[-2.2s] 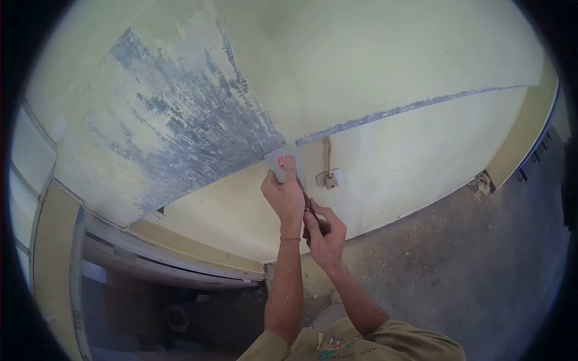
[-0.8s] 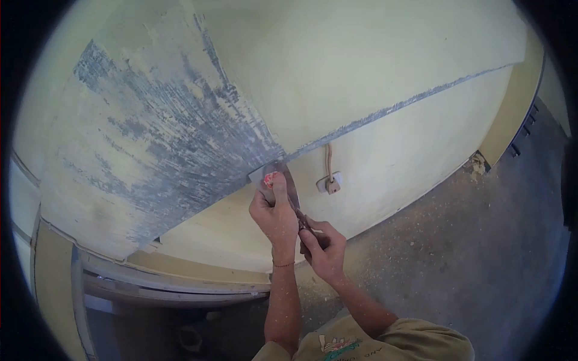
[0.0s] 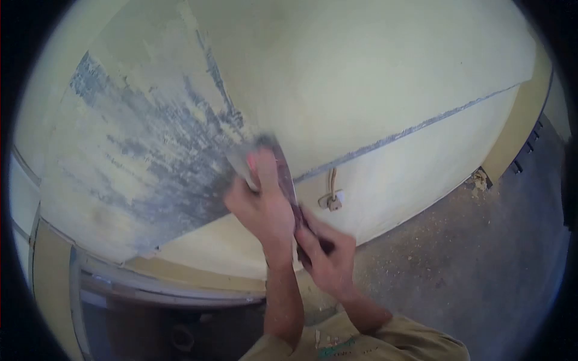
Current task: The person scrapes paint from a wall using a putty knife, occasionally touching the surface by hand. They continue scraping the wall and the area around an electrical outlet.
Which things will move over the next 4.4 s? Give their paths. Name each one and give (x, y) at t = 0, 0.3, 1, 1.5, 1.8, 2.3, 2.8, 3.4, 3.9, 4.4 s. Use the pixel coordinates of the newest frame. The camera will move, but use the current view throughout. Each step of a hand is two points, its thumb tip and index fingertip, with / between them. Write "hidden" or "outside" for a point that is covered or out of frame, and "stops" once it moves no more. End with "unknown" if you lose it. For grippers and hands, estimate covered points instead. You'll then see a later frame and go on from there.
putty knife with dark red handle: (287, 194) (289, 217) (292, 215) (294, 215) (291, 220) (279, 187) (294, 223) (280, 199) (291, 216) (274, 187)
left hand: (265, 153)/(267, 162) (271, 178)/(275, 184) (274, 179)/(276, 183) (274, 179)/(280, 185) (276, 187)/(281, 192) (255, 143)/(256, 154) (273, 183)/(279, 188) (255, 145)/(256, 161) (267, 173)/(271, 176) (250, 129)/(240, 138)
right hand: (300, 229)/(298, 207) (303, 253)/(299, 224) (302, 243)/(302, 219) (303, 251)/(302, 224) (302, 254)/(302, 230) (288, 221)/(287, 193) (306, 251)/(304, 227) (288, 228)/(286, 199) (303, 247)/(303, 219) (286, 222)/(281, 188)

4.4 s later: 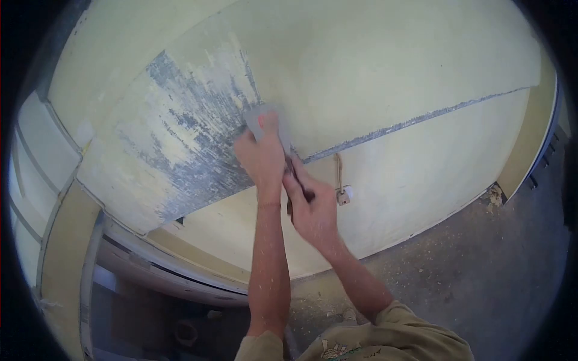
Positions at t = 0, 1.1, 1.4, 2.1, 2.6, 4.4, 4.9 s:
putty knife with dark red handle: (284, 153) (283, 160) (274, 128) (286, 152) (269, 127) hidden (413, 287)
left hand: (270, 113)/(264, 123) (270, 118)/(268, 131) (259, 84)/(254, 104) (268, 110)/(271, 126) (262, 85)/(248, 108) unknown
right hand: (290, 174)/(289, 155) (284, 183)/(285, 161) (277, 156)/(278, 135) (290, 174)/(291, 154) (268, 155)/(271, 131) unknown

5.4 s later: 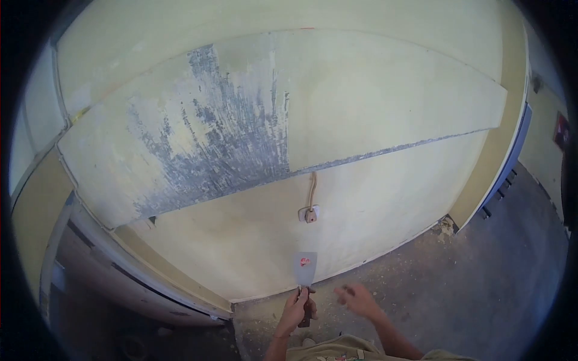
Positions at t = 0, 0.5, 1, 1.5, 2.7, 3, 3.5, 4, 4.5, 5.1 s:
putty knife with dark red handle: (305, 285) (308, 203) (303, 171) (290, 120) (305, 146) (300, 168) (302, 122) (305, 133) (307, 154) (304, 161)
left hand: (306, 287)/(315, 293) (312, 221)/(323, 226) (305, 194)/(319, 199) (294, 149)/(307, 163) (311, 155)/(326, 171) (305, 174)/(318, 190) (308, 134)/(321, 156) (314, 142)/(323, 167) (313, 160)/(326, 180) (311, 167)/(324, 186)
right hand: (335, 291)/(336, 293) (306, 170)/(305, 179) (299, 136)/(298, 143) (291, 84)/(289, 90) (289, 108)/(290, 122) (290, 125)/(289, 140) (290, 89)/(286, 103) (291, 99)/(291, 114) (293, 112)/(294, 126) (292, 124)/(290, 141)

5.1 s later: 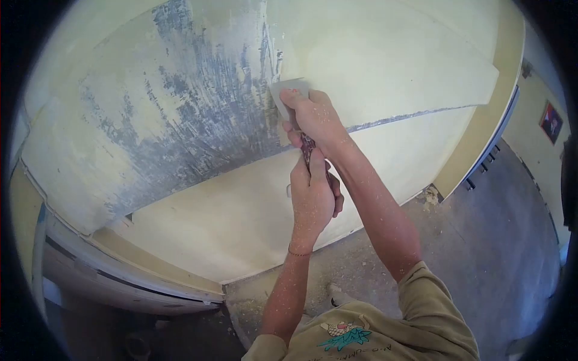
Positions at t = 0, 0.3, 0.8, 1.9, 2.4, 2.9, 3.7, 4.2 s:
putty knife with dark red handle: (304, 135) (305, 69) (305, 113) (313, 152) (279, 282) (268, 322) (291, 286) (322, 252)
left hand: (315, 142)/(330, 166) (320, 82)/(338, 115) (316, 120)/(329, 149) (322, 166)/(337, 182) (276, 337)/(278, 343) (267, 324)/(269, 327) (290, 303)/(289, 308) (322, 275)/(321, 270)
right hand: (288, 90)/(285, 110) (281, 39)/(285, 57) (289, 66)/(289, 85) (293, 114)/(297, 136) (385, 320)/(390, 319) (363, 289)/(363, 295) (341, 289)/(347, 293) (328, 241)/(322, 239)

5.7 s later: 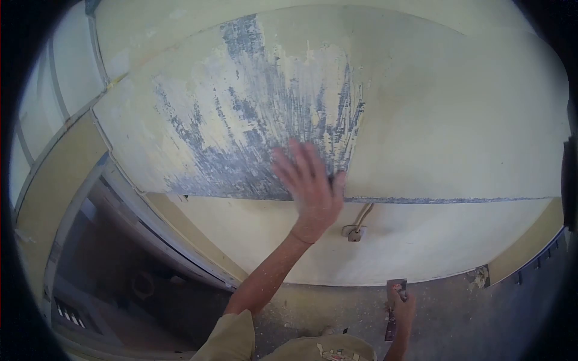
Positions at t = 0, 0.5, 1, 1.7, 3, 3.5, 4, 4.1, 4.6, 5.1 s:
putty knife with dark red handle: (395, 308) (391, 314) (344, 237) (324, 217) (326, 221) (330, 230) (360, 343) (360, 344) (341, 321) (334, 270)
left hand: (335, 172)/(294, 147) (325, 189)/(293, 157) (333, 251)/(342, 248) (328, 233)/(339, 236) (330, 231)/(342, 238) (330, 240)/(342, 251) (272, 342)/(272, 343) (262, 342)/(260, 342) (295, 319)/(298, 320) (330, 288)/(331, 284)
right hand: (395, 290)/(395, 293) (391, 297)/(393, 299) (342, 206)/(344, 205) (315, 172)/(318, 177) (317, 173)/(320, 178) (322, 191)/(331, 192) (358, 328)/(356, 333) (361, 329)/(358, 333) (350, 302)/(347, 307) (355, 243)/(350, 239)

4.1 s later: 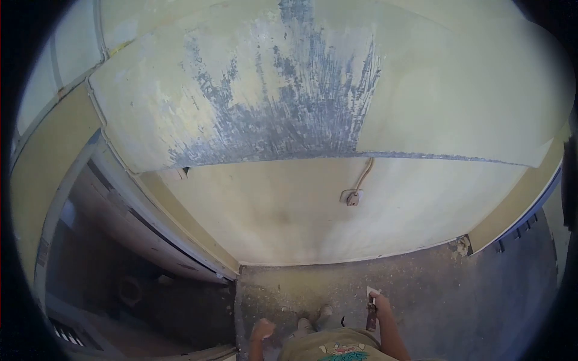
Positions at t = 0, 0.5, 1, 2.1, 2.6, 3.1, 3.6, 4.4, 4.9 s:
putty knife with dark red handle: (372, 306) (355, 282) (352, 221) (339, 185) (339, 188) (344, 189) (343, 188) (358, 176) (345, 190)
left hand: (274, 323)/(271, 325) (311, 287)/(312, 289) (352, 238)/(350, 237) (330, 197)/(329, 195) (332, 200)/(332, 199) (339, 199)/(337, 198) (341, 193)/(336, 194) (353, 187)/(348, 187) (340, 201)/(337, 200)
right hand: (371, 291)/(368, 296) (361, 261)/(357, 268) (369, 193)/(361, 192) (362, 161)/(351, 168) (362, 165)/(350, 171) (364, 163)/(350, 172) (367, 162)/(354, 169) (382, 159)/(366, 166) (366, 164)/(353, 174)

